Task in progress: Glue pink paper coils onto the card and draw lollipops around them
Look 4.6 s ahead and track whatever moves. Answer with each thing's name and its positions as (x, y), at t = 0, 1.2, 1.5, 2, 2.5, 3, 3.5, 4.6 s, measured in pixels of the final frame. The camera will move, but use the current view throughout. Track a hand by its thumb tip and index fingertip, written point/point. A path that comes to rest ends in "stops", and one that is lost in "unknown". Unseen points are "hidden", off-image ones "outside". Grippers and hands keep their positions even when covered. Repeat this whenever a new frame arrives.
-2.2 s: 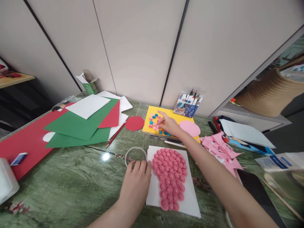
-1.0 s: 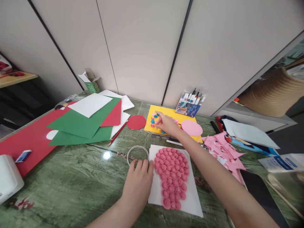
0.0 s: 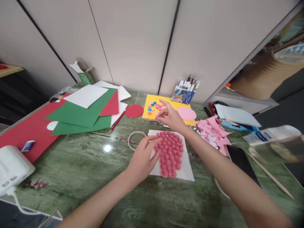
small pink paper coil: hidden (178, 169) (177, 169) (176, 169) (176, 170) (176, 170) (175, 172) (176, 175)
left hand: (158, 149)/(161, 140) (179, 173)/(176, 168) (178, 170)/(175, 167) (178, 171)/(176, 167) (178, 171)/(176, 168) (178, 171)/(177, 167) (179, 173)/(176, 166) (180, 178)/(175, 172)
right hand: (158, 119)/(159, 101) (186, 183)/(182, 174) (186, 179)/(182, 174) (184, 178)/(179, 173) (184, 177)/(178, 172) (186, 179)/(178, 171) (186, 180)/(177, 172) (185, 172)/(180, 162)

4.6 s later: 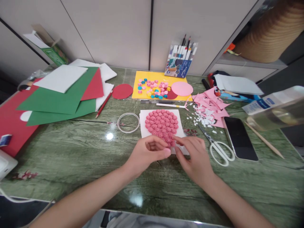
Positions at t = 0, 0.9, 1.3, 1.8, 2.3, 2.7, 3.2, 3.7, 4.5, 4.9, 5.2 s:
small pink paper coil: (167, 151) (164, 145) (166, 149) (169, 148) (170, 150) (170, 152) (170, 151) (170, 151) (170, 151) (170, 150) (169, 145)
left hand: (172, 154)/(166, 148) (166, 145)/(159, 138) (168, 149)/(158, 146) (170, 146)/(172, 148) (171, 151)/(173, 147) (170, 153)/(174, 151) (169, 152)/(173, 151) (169, 152)/(173, 151) (169, 152)/(172, 150) (168, 150)/(172, 149) (170, 148)/(169, 144)
right hand: (178, 148)/(173, 139) (177, 148)/(171, 138) (177, 148)/(171, 140) (176, 150)/(173, 142) (173, 151)/(170, 148) (173, 153)/(172, 148) (174, 152)/(170, 148) (173, 152)/(170, 147) (174, 152)/(169, 147) (176, 150)/(169, 145) (177, 151)/(176, 145)

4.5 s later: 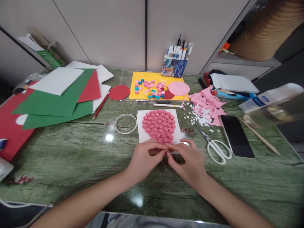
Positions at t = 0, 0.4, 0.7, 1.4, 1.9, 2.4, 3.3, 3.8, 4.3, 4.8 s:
small pink paper coil: (167, 151) (167, 150) (166, 145) (166, 148) stops
left hand: (166, 152)/(169, 150) (165, 151)/(168, 149) (167, 148)/(166, 144) (167, 150)/(167, 147) (167, 151)/(168, 147) (169, 151)/(169, 149) (167, 149)/(167, 146) stops
right hand: (171, 152)/(166, 147) (173, 150)/(166, 145) (174, 151)/(172, 145) (176, 166)/(175, 164) (178, 170)/(175, 166) (179, 182)/(173, 174) (179, 181)/(173, 175) (178, 182)/(170, 179) stops

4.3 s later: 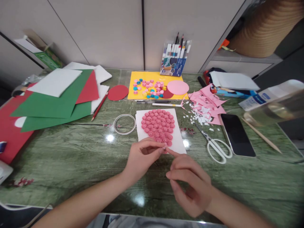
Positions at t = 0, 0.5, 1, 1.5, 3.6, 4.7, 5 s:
small pink paper coil: (165, 149) (165, 149) (166, 150) (168, 154) (164, 151) (173, 156) (172, 148)
left hand: (165, 150)/(166, 147) (166, 150)/(166, 147) (166, 152)/(168, 149) (167, 156)/(171, 153) (164, 150)/(164, 145) (170, 165)/(173, 158) (159, 155)/(167, 150)
right hand: (177, 181)/(168, 178) (176, 181)/(167, 180) (176, 162)/(172, 168) (174, 159)/(171, 164) unknown

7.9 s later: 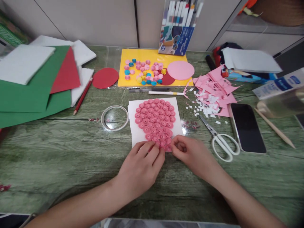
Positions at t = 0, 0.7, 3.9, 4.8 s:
left hand: (157, 159)/(164, 150) (156, 158)/(167, 148) (186, 147)/(191, 120) (173, 121)/(177, 103)
right hand: (173, 147)/(174, 152) (171, 147)/(173, 154) (118, 125)/(120, 107) (132, 136)/(131, 122)

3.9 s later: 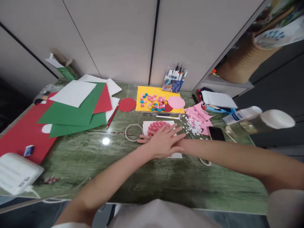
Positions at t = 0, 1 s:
left hand: (181, 150)/(184, 136) (175, 136)/(176, 126)
right hand: (144, 137)/(144, 126) (150, 144)/(149, 136)

